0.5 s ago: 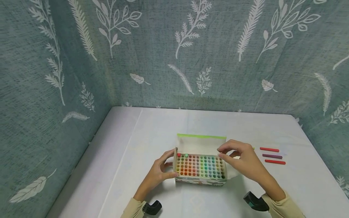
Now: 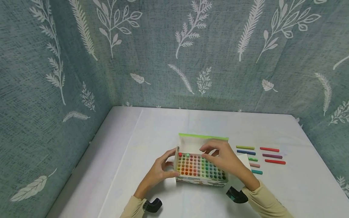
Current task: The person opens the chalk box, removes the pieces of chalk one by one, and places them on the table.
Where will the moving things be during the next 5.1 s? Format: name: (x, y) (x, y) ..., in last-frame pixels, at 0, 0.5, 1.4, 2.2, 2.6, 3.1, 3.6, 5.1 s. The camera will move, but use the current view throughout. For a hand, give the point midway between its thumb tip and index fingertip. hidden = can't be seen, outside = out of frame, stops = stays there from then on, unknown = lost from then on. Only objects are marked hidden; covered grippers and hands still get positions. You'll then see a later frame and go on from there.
mint green chalk stick: (188, 156) (188, 156) hidden hidden hidden (190, 155) (192, 152) (204, 147)
right hand: (196, 152) (187, 155) (183, 156) (183, 158) (184, 158) (187, 155) (189, 151) (205, 143)

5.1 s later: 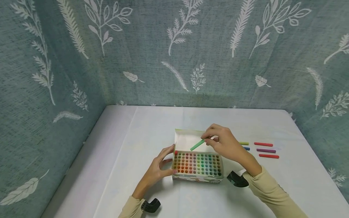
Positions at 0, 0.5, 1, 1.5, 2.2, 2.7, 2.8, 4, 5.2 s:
mint green chalk stick: (198, 145) (212, 141) (232, 136) (251, 139) (267, 148) (272, 153) (272, 154) (271, 163) (270, 162)
right hand: (198, 140) (215, 136) (237, 133) (256, 136) (272, 146) (277, 150) (277, 151) (274, 161) (275, 160)

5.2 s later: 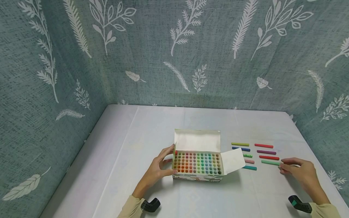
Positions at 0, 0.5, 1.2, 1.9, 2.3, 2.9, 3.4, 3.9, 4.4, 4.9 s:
right hand: (275, 161) (268, 151) (237, 144) (195, 148) (179, 153) (170, 155) (171, 154) (173, 156) (172, 155) (172, 151)

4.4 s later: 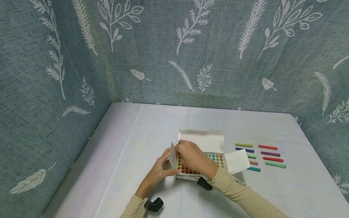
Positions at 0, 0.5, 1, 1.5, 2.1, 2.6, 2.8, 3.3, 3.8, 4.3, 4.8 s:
red chalk stick: (180, 151) (180, 150) (186, 142) (200, 137) (214, 139) (229, 140) (235, 141) (252, 146) (267, 152) (275, 161) (279, 166)
right hand: (176, 154) (176, 150) (182, 141) (200, 136) (216, 137) (232, 138) (239, 139) (258, 143) (273, 149) (282, 158) (286, 163)

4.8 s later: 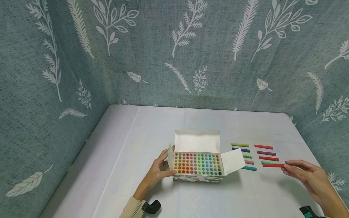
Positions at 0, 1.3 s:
right hand: (281, 162) (277, 170)

